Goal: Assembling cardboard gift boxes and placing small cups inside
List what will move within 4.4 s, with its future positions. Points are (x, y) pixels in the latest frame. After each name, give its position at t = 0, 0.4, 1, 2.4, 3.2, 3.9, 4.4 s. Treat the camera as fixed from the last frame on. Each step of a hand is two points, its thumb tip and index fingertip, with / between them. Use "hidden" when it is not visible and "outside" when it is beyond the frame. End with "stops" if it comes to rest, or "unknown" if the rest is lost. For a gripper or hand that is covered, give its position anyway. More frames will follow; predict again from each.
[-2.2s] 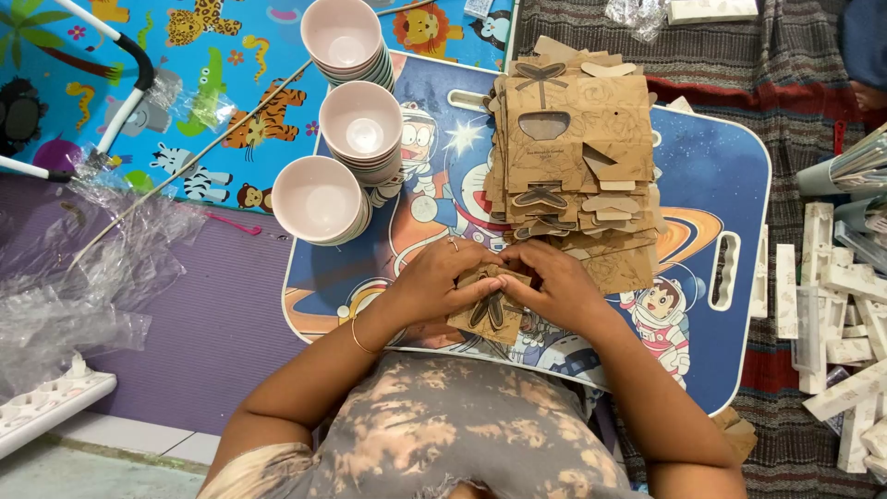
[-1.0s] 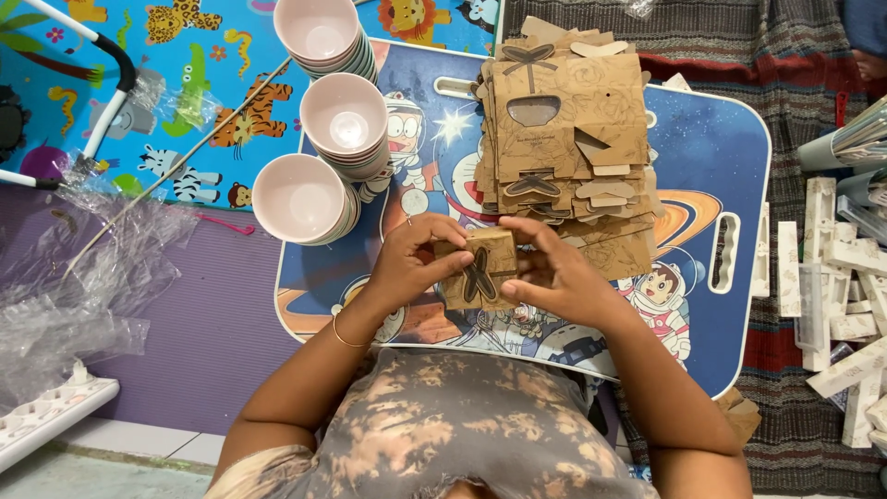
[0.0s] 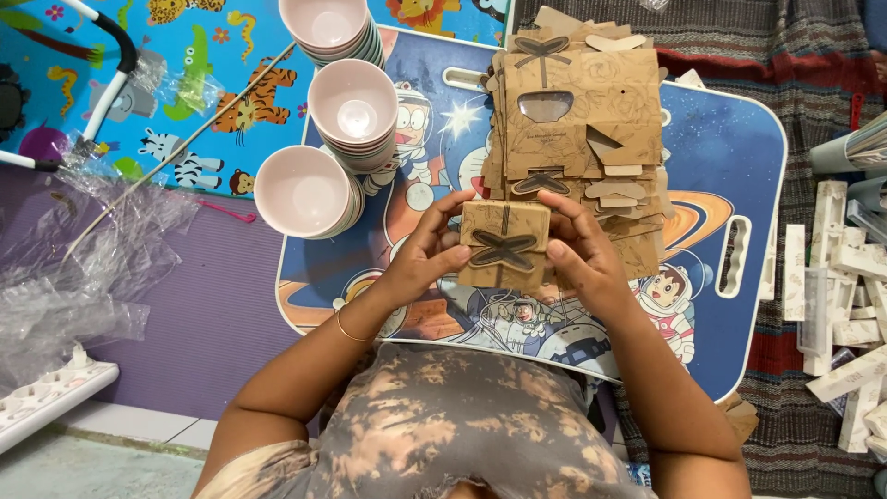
brown cardboard gift box with bow: (503, 245) (505, 244) (747, 142) (782, 136) (776, 131) stops
left hand: (470, 253)/(471, 191) (473, 260)/(470, 193) (476, 253)/(481, 207) (494, 268)/(502, 244) (495, 268)/(503, 247) (495, 273)/(503, 246) (501, 222)/(505, 172)
right hand: (554, 247)/(544, 195) (537, 251)/(539, 187) (779, 167)/(808, 149) (733, 153)/(796, 140) (722, 158)/(771, 141) (578, 192)/(601, 157) (590, 184)/(613, 167)

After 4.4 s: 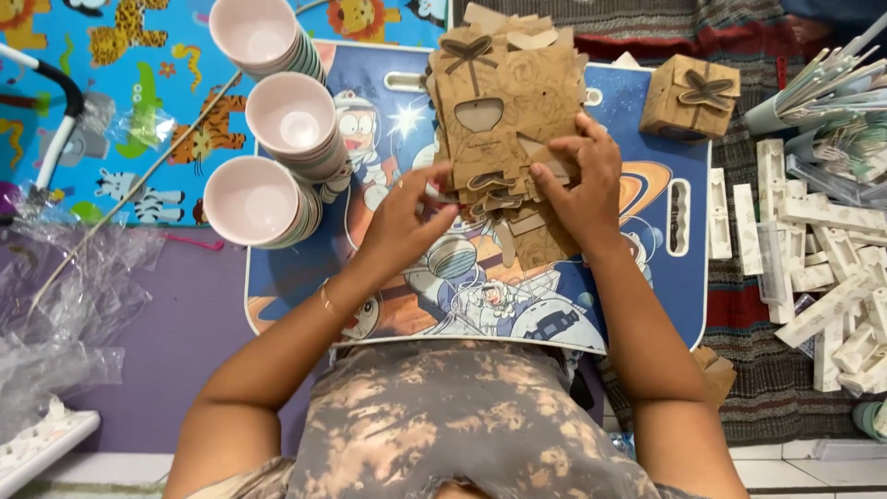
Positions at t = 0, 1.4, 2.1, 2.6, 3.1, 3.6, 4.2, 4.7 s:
brown cardboard gift box blank with window: (510, 105) (514, 112) (515, 114) (517, 111) (516, 106) (575, 115) (620, 92) (515, 163)
right hand: (534, 167)/(554, 148) (563, 153)/(570, 139) (564, 154)/(570, 138) (560, 158)/(581, 123) (563, 153)/(565, 140) (644, 163)/(647, 158) (690, 161)/(691, 157) (614, 186)/(611, 182)

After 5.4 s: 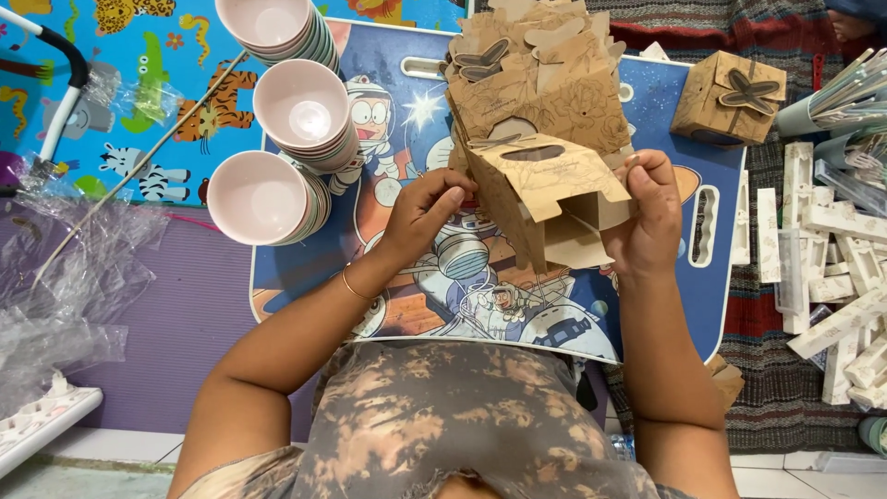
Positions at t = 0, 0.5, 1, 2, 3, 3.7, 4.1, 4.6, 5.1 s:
brown cardboard gift box blank with window: (543, 191) (537, 220) (524, 252) (486, 227) (485, 207) (458, 251) (453, 272) (455, 269) (455, 264)
left hand: (460, 186)/(473, 186) (478, 204)/(477, 197) (467, 216)/(490, 200) (454, 196)/(476, 186) (451, 185)/(466, 187) (433, 225)/(428, 223) (417, 228)/(409, 216) (423, 225)/(416, 211) (426, 289)/(445, 220)
right hand: (640, 167)/(638, 161) (631, 181)/(626, 173) (651, 191)/(589, 204) (550, 219)/(512, 204) (538, 215)/(527, 206) (504, 244)/(489, 242) (506, 263)/(512, 249) (457, 308)/(458, 278) (466, 290)/(481, 283)

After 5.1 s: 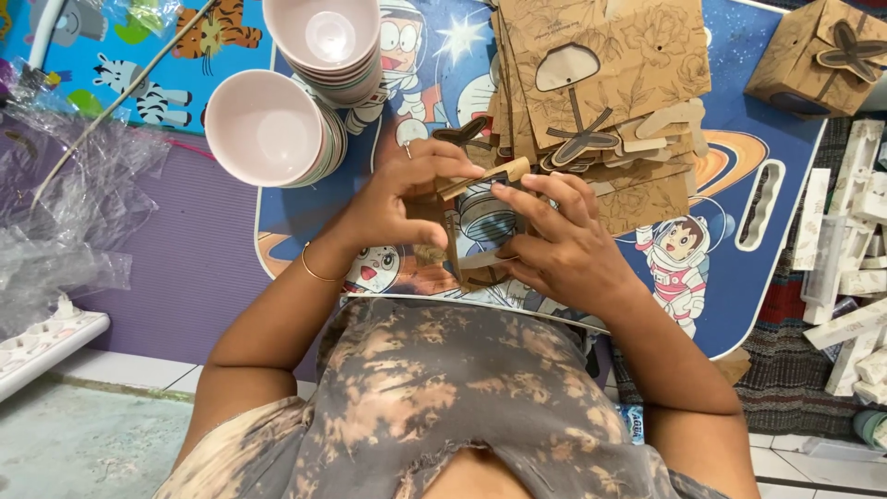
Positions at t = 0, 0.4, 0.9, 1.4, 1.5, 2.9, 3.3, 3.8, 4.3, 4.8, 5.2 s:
brown cardboard gift box blank with window: (485, 225) (488, 221) (491, 222) (492, 217) (493, 217) (478, 196) (471, 191) (477, 193) (489, 207) (480, 217) (485, 223)
left hand: (453, 250)/(480, 172) (472, 243)/(484, 165) (470, 248)/(483, 161) (471, 264)/(490, 173) (467, 269)/(486, 161) (434, 189)/(471, 129) (437, 148)/(424, 116) (452, 184)/(423, 188) (454, 218)/(432, 221) (462, 211)/(423, 211) (465, 198)/(475, 153)
right hand: (493, 254)/(511, 248) (495, 262)/(502, 241) (502, 250)/(506, 242) (508, 251)/(506, 235) (504, 251)/(502, 232) (520, 231)/(517, 222) (517, 224)/(511, 214) (526, 218)/(525, 223) (540, 203)/(536, 174) (525, 207)/(515, 183) (514, 214)/(513, 176)

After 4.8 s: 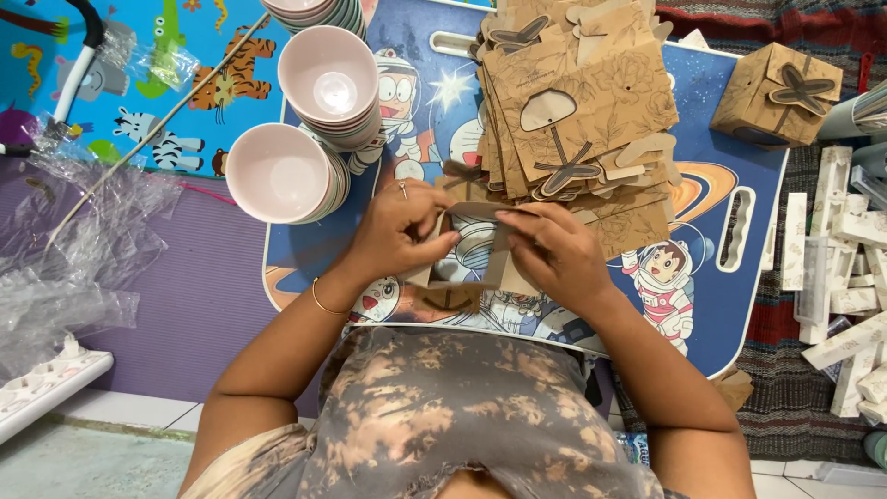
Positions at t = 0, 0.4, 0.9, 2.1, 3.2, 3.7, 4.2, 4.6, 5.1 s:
left hand: (455, 242)/(419, 244) (456, 230)/(464, 189) (454, 236)/(465, 234) (453, 229)/(468, 218) (460, 231)/(475, 212) (462, 233)/(465, 229) (444, 206)/(445, 199) (453, 216)/(458, 204) (449, 208)/(454, 200)
right hand: (512, 236)/(502, 215) (503, 243)/(499, 209) (497, 248)/(501, 199) (489, 260)/(493, 218) (490, 242)/(492, 229) (489, 242)/(495, 240) (511, 242)/(498, 233) (505, 247)/(499, 248) (482, 277)/(475, 270)

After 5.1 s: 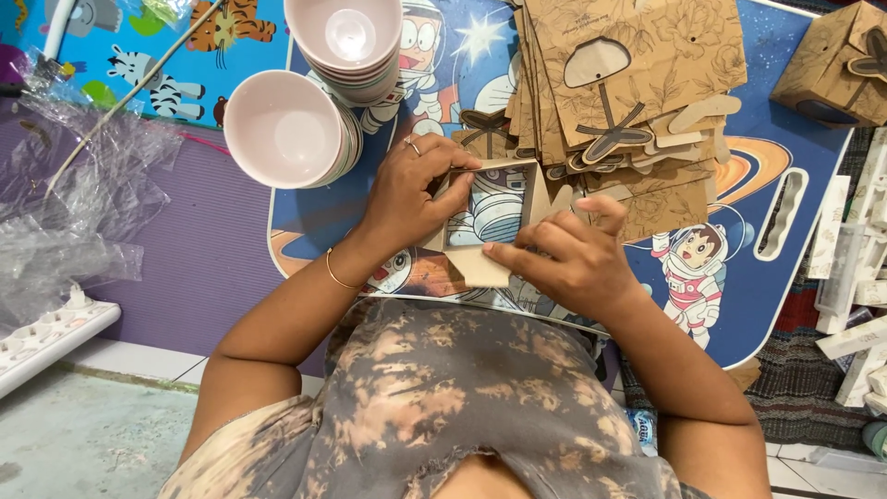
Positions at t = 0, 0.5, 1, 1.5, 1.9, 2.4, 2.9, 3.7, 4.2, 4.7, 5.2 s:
brown cardboard gift box blank with window: (488, 211) (488, 218) (493, 212) (492, 218) (493, 219) (499, 227) (490, 231) (488, 228) (483, 233) (487, 241) (493, 238)
left hand: (472, 176)/(479, 168) (471, 174)/(476, 167) (475, 177)/(481, 167) (422, 141)/(453, 146) (435, 151)/(464, 140) (413, 187)/(452, 162) (464, 169)/(442, 170) (465, 185)/(467, 175) (464, 181)/(472, 157) (473, 192)/(488, 176) (473, 206)/(489, 180)
right hand: (504, 256)/(497, 247) (472, 288)/(481, 252) (492, 246)/(488, 245) (630, 193)/(607, 179) (585, 197)/(583, 177) (565, 205)/(568, 178) (543, 211)/(539, 209) (534, 216)/(543, 188) (538, 217)/(534, 199) (529, 245)/(516, 228) (539, 233)/(523, 225)

